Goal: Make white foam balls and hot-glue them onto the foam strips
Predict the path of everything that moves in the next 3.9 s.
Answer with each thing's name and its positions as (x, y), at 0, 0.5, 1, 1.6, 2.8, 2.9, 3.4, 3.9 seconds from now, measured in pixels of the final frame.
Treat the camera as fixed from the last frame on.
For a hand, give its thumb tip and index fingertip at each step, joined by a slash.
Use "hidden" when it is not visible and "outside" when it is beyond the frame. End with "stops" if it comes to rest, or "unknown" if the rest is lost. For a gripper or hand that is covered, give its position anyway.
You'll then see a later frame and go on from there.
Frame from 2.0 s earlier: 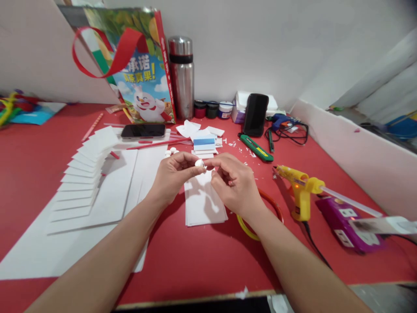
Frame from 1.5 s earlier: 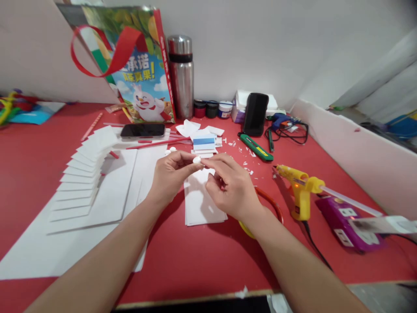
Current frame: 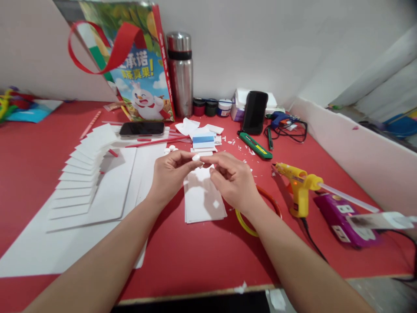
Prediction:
small white foam ball: (197, 157) (201, 163) stops
right hand: (214, 173)/(200, 164) (210, 159)/(216, 163) (203, 165)/(213, 168) (205, 166)/(210, 170) (206, 165)/(203, 167) (209, 164)/(206, 164) (212, 159)/(214, 164) (215, 157)/(210, 161)

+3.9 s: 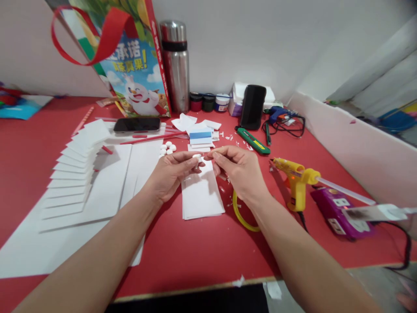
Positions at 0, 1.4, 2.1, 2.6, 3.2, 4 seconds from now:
left hand: (202, 159)/(202, 155) (200, 165)/(201, 165) (201, 161)/(201, 161) (201, 162)/(202, 157) (198, 157)/(195, 149) (199, 158)/(197, 150)
right hand: (212, 153)/(207, 157) (207, 159)/(206, 164) (208, 164)/(198, 162) (207, 165)/(200, 164) (206, 165)/(196, 157) (208, 163)/(195, 157)

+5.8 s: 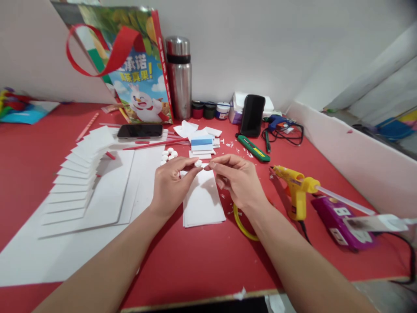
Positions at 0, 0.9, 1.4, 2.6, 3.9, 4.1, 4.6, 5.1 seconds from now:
scissors with yellow and red handles: (237, 217) (237, 217) (237, 217) (237, 217) (237, 217) (237, 217) (237, 217) (245, 191)
left hand: (202, 166)/(202, 163) (203, 168)/(205, 162) (206, 168)/(207, 162) (208, 170)/(207, 164) (203, 165)/(200, 161) (201, 157)/(202, 162) (205, 164)/(202, 163) (205, 167)/(202, 168)
right hand: (211, 164)/(213, 166) (209, 162)/(209, 161) (205, 167)/(207, 163) (203, 171)/(203, 169) (208, 164)/(208, 164) (210, 163)/(210, 164) (233, 156)/(232, 167) (248, 202)/(254, 194)

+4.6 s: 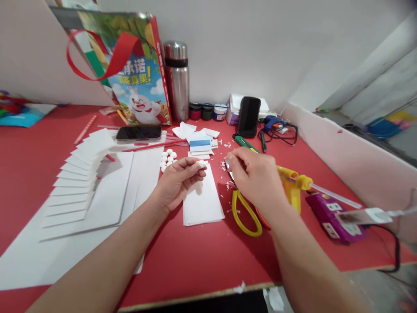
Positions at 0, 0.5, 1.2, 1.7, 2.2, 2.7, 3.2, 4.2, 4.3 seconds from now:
small white foam ball: (202, 163) (203, 166) (213, 172) (217, 178) (216, 178) (218, 182) (221, 186) (219, 182) (218, 184)
scissors with yellow and red handles: (237, 193) (242, 188) (242, 208) (235, 204) (234, 205) (236, 210) (240, 216) (246, 214) (242, 216)
left hand: (203, 164)/(200, 164) (203, 167)/(200, 168) (211, 177)/(206, 171) (214, 183)/(213, 176) (215, 183)/(212, 178) (218, 185)/(214, 180) (221, 188)/(215, 184) (218, 187)/(216, 180) (219, 188)/(216, 180)
right hand: (230, 156)/(229, 167) (245, 200)/(250, 192) (226, 224)/(242, 197) (223, 217)/(235, 196) (226, 215)/(235, 200) (226, 216)/(234, 196) (228, 221)/(236, 203) (233, 225)/(240, 203) (230, 229)/(237, 204)

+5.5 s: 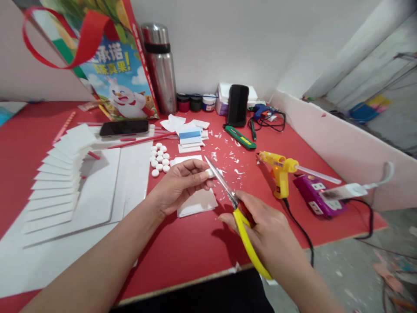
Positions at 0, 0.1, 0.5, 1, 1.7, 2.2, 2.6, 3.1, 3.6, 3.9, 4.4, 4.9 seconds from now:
small white foam ball: (211, 173) (211, 173) (206, 168) (203, 168) (200, 170) (201, 170) (204, 171) (205, 172) (205, 171) (205, 172) (204, 176) (205, 178)
scissors with yellow and red handles: (236, 205) (236, 205) (249, 199) (237, 200) (230, 195) (229, 198) (230, 199) (231, 202) (244, 202) (236, 204) (233, 201) (232, 202)
left hand: (209, 175)/(207, 171) (210, 175)/(208, 170) (205, 176)/(205, 164) (202, 167)/(200, 172) (202, 170)/(202, 174) (203, 170)/(201, 173) (205, 172)/(199, 176) (205, 173)/(203, 175) (204, 171)/(200, 174) (203, 173)/(201, 177) (204, 179)/(202, 183) (205, 178)/(204, 184)
right hand: (226, 210)/(230, 200) (226, 211)/(231, 207) (234, 201)/(241, 195) (223, 213)/(235, 190) (221, 204)/(231, 184) (222, 205)/(231, 186) (224, 207)/(232, 187) (222, 211)/(233, 190) (231, 208)/(236, 197) (225, 215)/(233, 190) (223, 210)/(231, 188) (224, 210)/(230, 193)

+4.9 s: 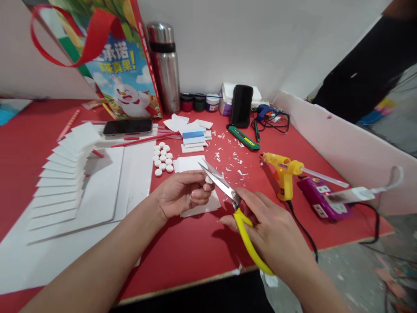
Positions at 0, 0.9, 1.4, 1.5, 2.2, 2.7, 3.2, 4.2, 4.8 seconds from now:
small white foam ball: (209, 178) (200, 158) (198, 157) (198, 155) (198, 159) (202, 154) (200, 153) (197, 157) (196, 156)
scissors with yellow and red handles: (237, 203) (219, 177) (219, 177) (219, 177) (219, 177) (219, 177) (219, 177) (219, 177) (233, 172)
left hand: (209, 179)/(207, 185) (201, 162)/(201, 154) (200, 163)/(199, 154) (197, 159)/(197, 153) (199, 162)/(201, 159) (195, 161)/(195, 148) (199, 160)/(198, 153) (199, 159)/(196, 155) (198, 159)/(193, 153)
right hand: (227, 211)/(234, 194) (216, 147)/(218, 157) (197, 158)/(198, 157) (197, 155)/(199, 154) (196, 159)/(199, 162) (201, 155)/(204, 152) (199, 155)/(201, 150) (216, 151)/(216, 157) (243, 186)/(242, 173)

